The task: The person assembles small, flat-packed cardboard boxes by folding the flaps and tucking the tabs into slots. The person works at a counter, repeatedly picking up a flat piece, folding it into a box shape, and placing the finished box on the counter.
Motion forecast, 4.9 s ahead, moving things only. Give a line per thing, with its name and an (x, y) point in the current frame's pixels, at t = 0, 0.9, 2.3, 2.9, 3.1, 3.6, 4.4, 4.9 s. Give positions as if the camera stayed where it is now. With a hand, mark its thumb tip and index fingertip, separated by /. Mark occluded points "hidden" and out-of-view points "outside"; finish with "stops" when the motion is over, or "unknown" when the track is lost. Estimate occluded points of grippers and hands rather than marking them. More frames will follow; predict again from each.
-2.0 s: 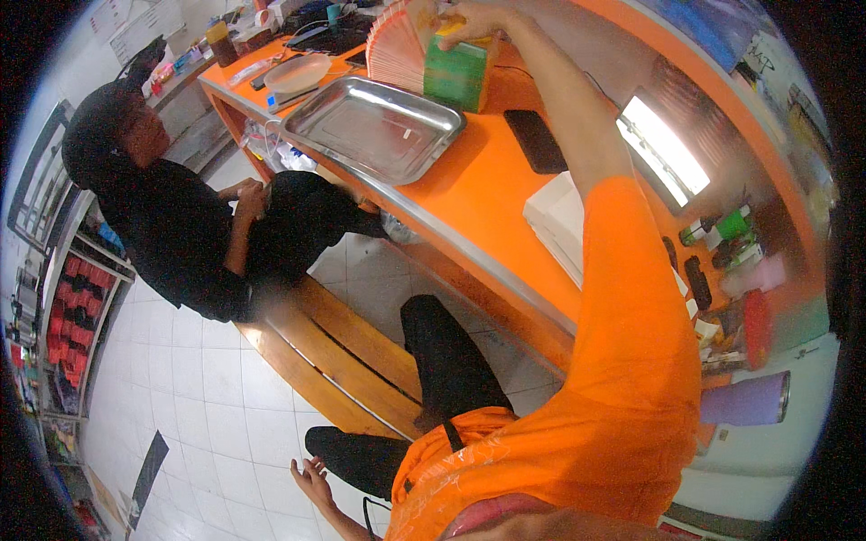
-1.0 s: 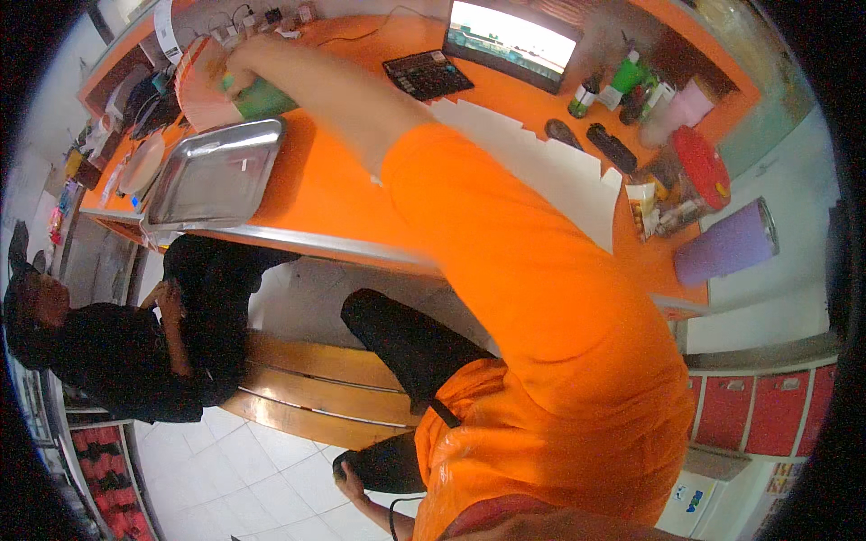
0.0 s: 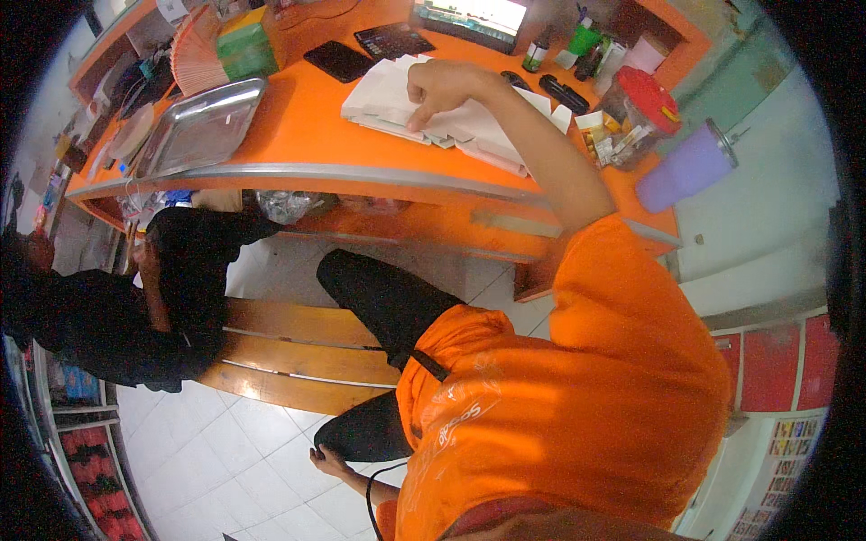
printed cardboard food box: (453, 114) (450, 108) (290, 354) (291, 386) (304, 394) (299, 390) (295, 355) (304, 349)
left hand: (318, 447)/(309, 450) (284, 435)/(277, 431) (293, 369)/(269, 375) (324, 367)/(305, 375) (337, 369)/(322, 375) (335, 363)/(324, 371) (340, 353)/(320, 355) (382, 342)/(343, 325)
right hand: (405, 129)/(432, 100) (440, 80)/(443, 76) (341, 349)/(317, 331) (345, 335)/(336, 328) (347, 339)/(340, 333) (347, 343)/(344, 338) (347, 344)/(352, 320) (342, 333)/(329, 311)

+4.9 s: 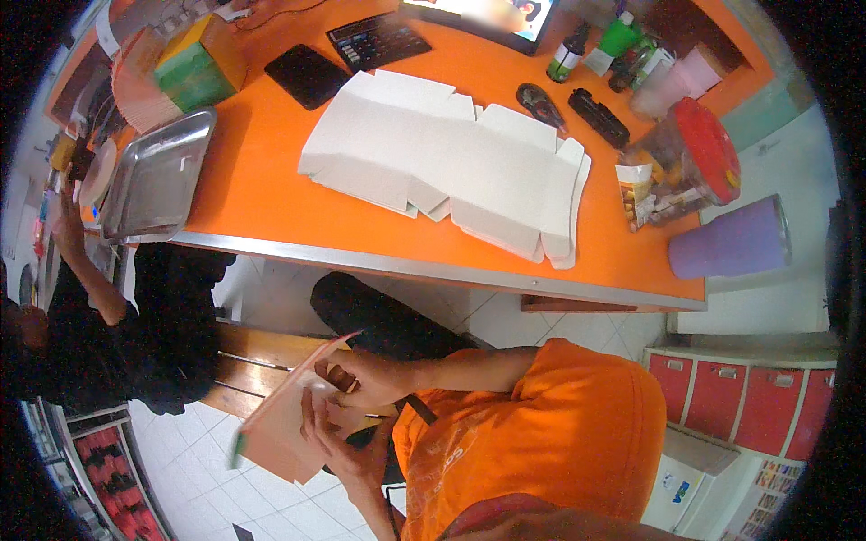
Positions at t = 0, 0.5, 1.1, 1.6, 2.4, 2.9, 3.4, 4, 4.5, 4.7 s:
printed cardboard food box: (295, 413) (279, 392) (296, 455) (272, 437) (284, 450) (300, 449) (275, 409) (300, 413) (297, 418) (290, 431)
left hand: (372, 414)/(330, 402) (340, 414)/(338, 410) (327, 419)/(324, 412) (325, 416)/(324, 414) (330, 425)/(309, 415) (326, 436)/(308, 417) (341, 417)/(316, 408) (296, 437)/(278, 421) (303, 431)/(295, 431) (303, 446)/(291, 444)
right hand: (331, 399)/(318, 376) (328, 384)/(342, 379) (332, 416)/(325, 410) (325, 414)/(323, 406) (336, 440)/(333, 430) (341, 470)/(289, 424) (295, 423)/(282, 381) (337, 409)/(308, 403) (333, 417)/(310, 409) (336, 429)/(316, 425)

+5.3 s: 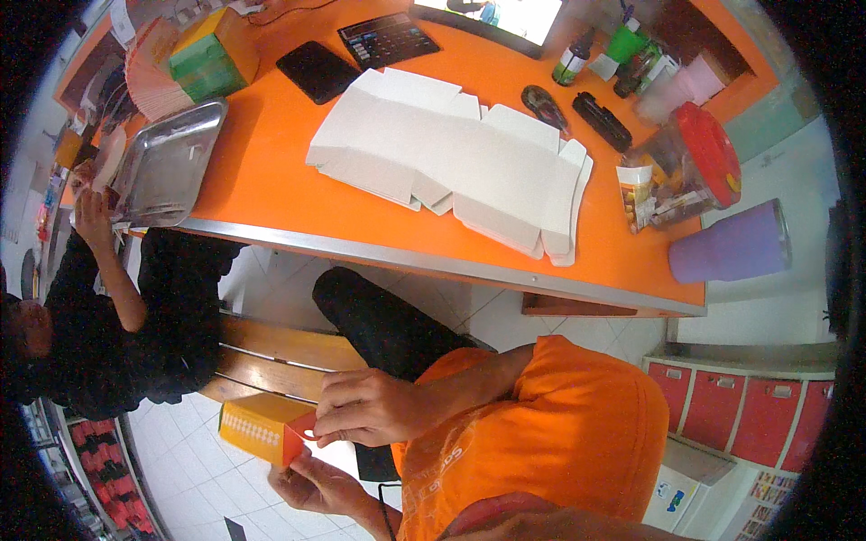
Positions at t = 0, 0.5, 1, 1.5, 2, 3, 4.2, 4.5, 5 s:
printed cardboard food box: (281, 433) (296, 425) (294, 421) (291, 429) (291, 435) (299, 445) (289, 428) (289, 432) (294, 435)
left hand: (290, 458)/(290, 451) (307, 438)/(302, 429) (309, 430)/(301, 421) (312, 420)/(295, 408) (315, 419)/(304, 405) (317, 427)/(293, 427) (314, 434)/(301, 429) (318, 430)/(298, 430) (314, 425)/(283, 422)
right hand: (329, 447)/(324, 437) (320, 440)/(317, 429) (320, 432)/(316, 423) (325, 438)/(321, 425) (326, 441)/(325, 415) (331, 423)/(298, 418) (330, 432)/(328, 424) (336, 440)/(332, 435) (327, 444)/(314, 425)

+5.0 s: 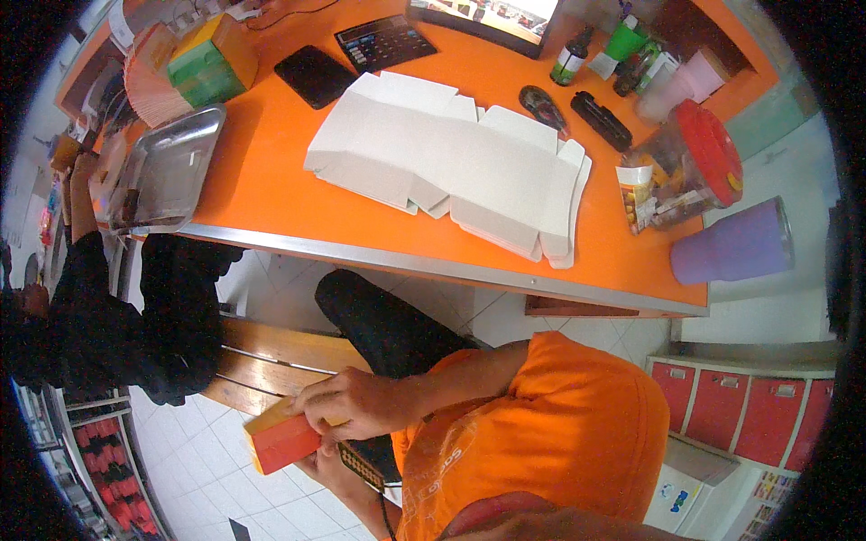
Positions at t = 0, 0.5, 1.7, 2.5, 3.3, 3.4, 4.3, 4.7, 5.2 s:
printed cardboard food box: (295, 438) (302, 432) (365, 431) (344, 410) (331, 409) (328, 410) (319, 404) (342, 393) (319, 399)
left hand: (315, 428)/(285, 425) (313, 413)/(301, 412) (421, 422)/(421, 420) (397, 416)/(410, 421) (391, 415)/(388, 409) (390, 414)/(387, 409) (370, 408)/(363, 397) (336, 384)/(324, 372) (313, 392)/(298, 380)
right hand: (327, 446)/(314, 428) (359, 441)/(318, 401) (426, 406)/(424, 402) (401, 407)/(400, 403) (392, 413)/(391, 404) (391, 412)/(391, 404) (373, 424)/(390, 393) (328, 381)/(329, 353) (346, 376)/(319, 371)

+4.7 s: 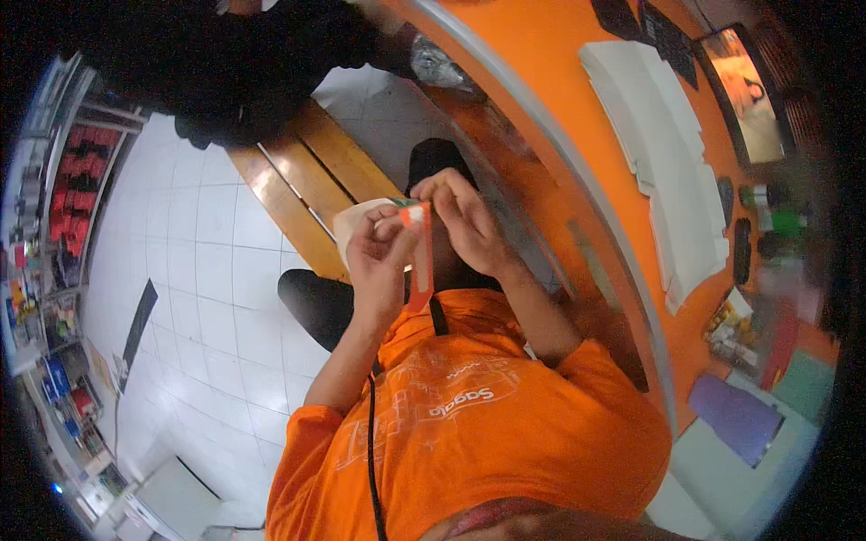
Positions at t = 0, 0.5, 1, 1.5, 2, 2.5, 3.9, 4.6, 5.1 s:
printed cardboard food box: (406, 243) (375, 233) (363, 232) (355, 243) (359, 249) (362, 255) (389, 299) (422, 302) (430, 294)
left hand: (411, 231)/(404, 212) (393, 221)/(382, 198) (363, 220)/(366, 214) (370, 234)/(367, 226) (376, 236)/(375, 223) (385, 232)/(390, 217) (339, 224)/(349, 230) (371, 280)/(358, 268) (401, 291)/(388, 244)
right hand: (407, 223)/(424, 200) (425, 233)/(413, 207) (403, 220)/(400, 204) (389, 236)/(387, 225) (393, 248)/(389, 240) (383, 256)/(385, 209) (402, 217)/(395, 226) (414, 275)/(427, 244) (432, 279)/(426, 233)

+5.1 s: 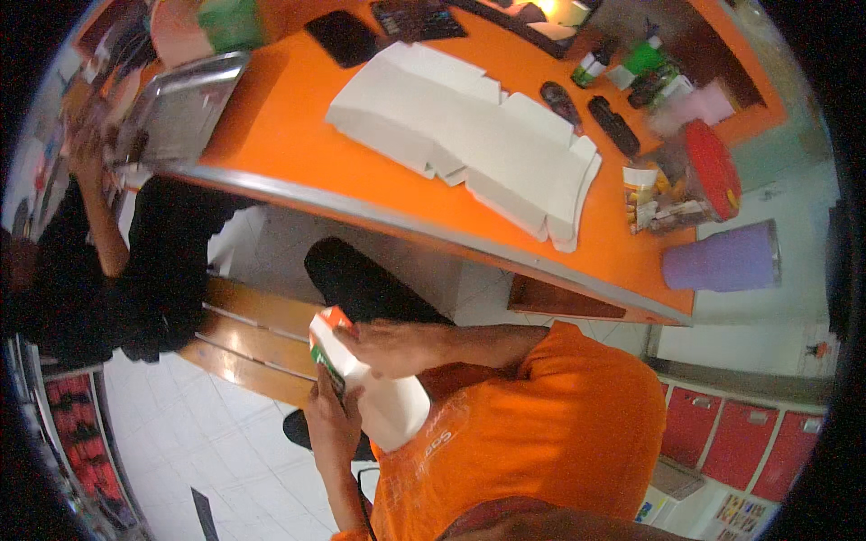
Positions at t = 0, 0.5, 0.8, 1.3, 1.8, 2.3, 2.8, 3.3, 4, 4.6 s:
printed cardboard food box: (368, 381) (324, 350) (289, 333) (211, 15) (242, 8) (234, 14) (244, 16) (216, 13) stops
flat white-backed cardboard box blank: (465, 138) (465, 138) (465, 138) (465, 138) (465, 138) (465, 138) (465, 138) (465, 138) (470, 142) (539, 47)
left hand: (356, 387)/(323, 357) (313, 362)/(284, 337) (294, 333)/(243, 310) (231, 387)/(199, 384) (297, 437)/(288, 447) (306, 434)/(302, 444) (304, 423)/(295, 431) (296, 411)/(282, 416) (291, 411)/(284, 416) (273, 410)/(267, 412)
right hand: (374, 362)/(343, 332) (352, 331)/(328, 282) (335, 309)/(303, 274) outside (228, 3)/outside (210, 30)/(231, 2) (204, 26)/(218, 18) (283, 94)/(314, 53) (410, 148)/(453, 116) (505, 24)/outside

